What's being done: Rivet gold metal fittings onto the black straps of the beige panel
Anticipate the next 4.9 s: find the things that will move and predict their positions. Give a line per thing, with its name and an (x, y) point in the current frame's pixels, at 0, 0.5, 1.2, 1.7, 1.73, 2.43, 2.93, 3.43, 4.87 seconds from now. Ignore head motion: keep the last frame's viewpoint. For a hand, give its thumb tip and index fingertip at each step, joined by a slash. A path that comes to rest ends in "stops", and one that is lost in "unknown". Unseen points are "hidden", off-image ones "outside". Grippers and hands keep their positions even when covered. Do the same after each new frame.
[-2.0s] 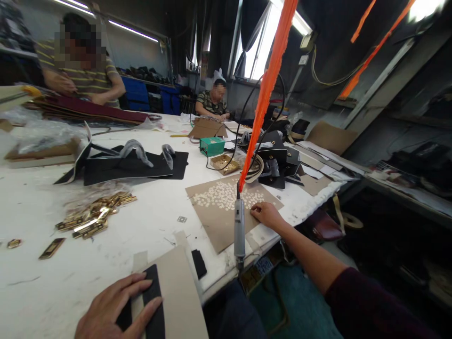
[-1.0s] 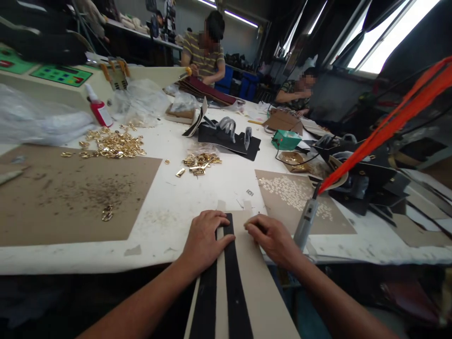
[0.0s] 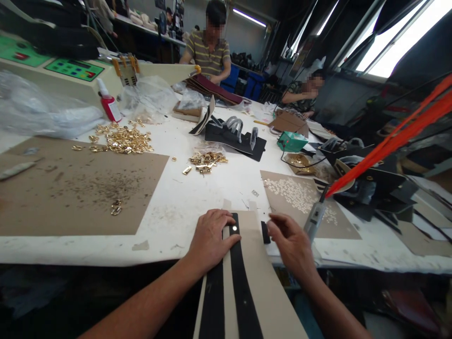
beige panel with black straps: (240, 282) (244, 285) (240, 285) (238, 282) (238, 282) (240, 285) (239, 281) (239, 270) (243, 274)
grey electric screwdriver with orange strap: (314, 221) (308, 227) (266, 197) (264, 198) (264, 198) (250, 196) (318, 237) (348, 256) (344, 258)
left hand: (237, 237)/(235, 225) (236, 237)/(237, 227) (237, 237)/(237, 227) (239, 237)/(237, 227) (240, 237)/(237, 227) (239, 234)/(237, 225) (237, 236)/(238, 227) (234, 241)/(235, 230) (200, 263)/(222, 253)
right hand: (271, 224)/(271, 218) (302, 225)/(300, 222) (239, 202)/(241, 206) (236, 203)/(241, 211) (236, 204)/(241, 211) (232, 205)/(235, 208) (319, 247)/(317, 243) (345, 244)/(359, 225) (276, 213)/(273, 213)

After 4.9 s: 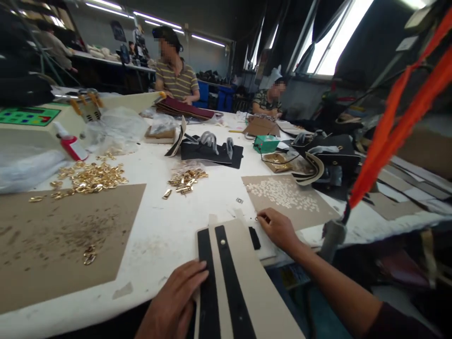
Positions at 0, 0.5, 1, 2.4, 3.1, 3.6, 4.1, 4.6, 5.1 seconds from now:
beige panel with black straps: (234, 292) (248, 267) (162, 296) (179, 261) (182, 266) (185, 285) (187, 293) outside outside
small gold metal fitting: hidden hidden hidden hidden hidden hidden (222, 241) (229, 249) (230, 246)
left hand: (190, 294)/(210, 276) (237, 302)/(241, 287) (134, 265)/(142, 249) (162, 260)/(169, 253) (163, 269)/(172, 256) (172, 258)/(176, 251) (177, 261)/(176, 254) (182, 303)/(176, 279) outside/(170, 297)
right hand: (261, 218)/(259, 219) (268, 228)/(264, 223) (267, 231)/(265, 232) (222, 247)/(222, 252) unknown

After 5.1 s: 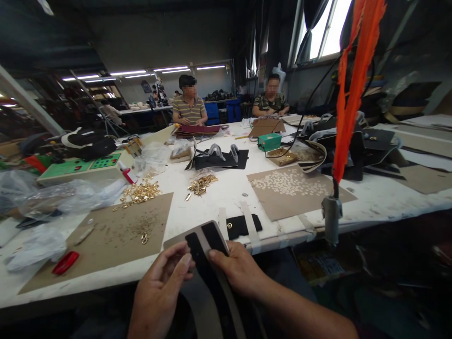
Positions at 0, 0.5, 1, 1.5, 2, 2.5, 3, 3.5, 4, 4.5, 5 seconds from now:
beige panel with black straps: (210, 287) (237, 283) (232, 270) (234, 260) (234, 258) (232, 247) (237, 238) (234, 252) (233, 261) (233, 262) (235, 264)
small metal backing plate: hidden hidden hidden hidden hidden hidden hidden hidden (234, 214) (226, 221) (227, 219)
left hand: (186, 257)/(183, 246) (230, 249)/(231, 243) (220, 230)/(222, 233) (221, 225)/(221, 227) (221, 226)/(214, 214) (227, 225)/(227, 220) (227, 224)/(226, 220) (227, 226)/(226, 221) stops
right hand: (208, 252)/(205, 260) (235, 248)/(234, 247) (230, 230)/(232, 231) (231, 223)/(234, 226) (232, 224)/(234, 224) (233, 217)/(234, 214) (279, 190)/(278, 189) (278, 194)/(281, 197) (236, 211)/(239, 217) (227, 223)/(229, 226) (228, 220)/(228, 217)

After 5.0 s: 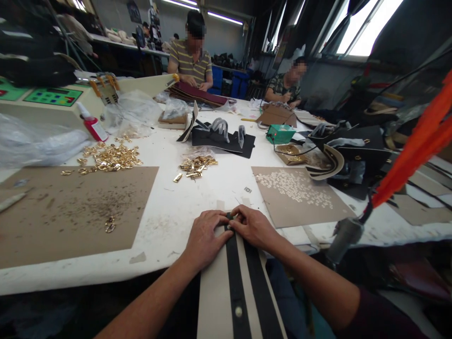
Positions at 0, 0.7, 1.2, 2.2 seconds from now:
grey electric screwdriver with orange strap: (344, 240) (345, 240) (279, 194) (238, 196)
right hand: (233, 223)/(233, 219) (325, 241)/(335, 246) (257, 197)/(261, 194) (216, 207)/(222, 210)

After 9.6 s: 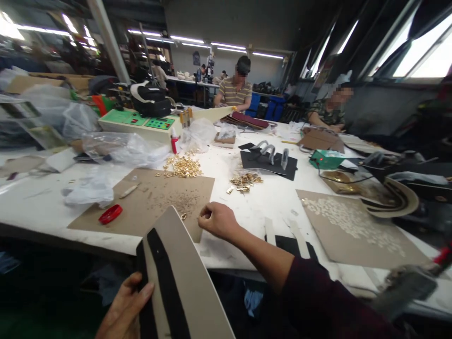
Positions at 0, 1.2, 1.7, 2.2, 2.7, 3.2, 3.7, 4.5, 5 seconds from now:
beige panel with black straps: (180, 287) (256, 264) (256, 267) (280, 287) (299, 327) (308, 307) (303, 301) (302, 289) (302, 287)
small gold metal fitting: (201, 216) (284, 241) (283, 243) (288, 243) (294, 244) hidden hidden hidden hidden
left hand: (167, 288)/(145, 274) (245, 232)/(229, 224) (243, 233)/(228, 226) (266, 249)/(248, 240) (288, 276)/(267, 246) (300, 254)/(290, 245) (295, 253)/(287, 247) (288, 241)/(284, 237) (283, 235)/(280, 232)
right hand: (204, 220)/(204, 219) (289, 244)/(286, 244) (287, 244)/(282, 242) (313, 238)/(295, 235) (317, 303)/(296, 293) (306, 260)/(298, 262) (300, 258)/(294, 261) (296, 245)/(294, 249) (292, 240)/(292, 246)

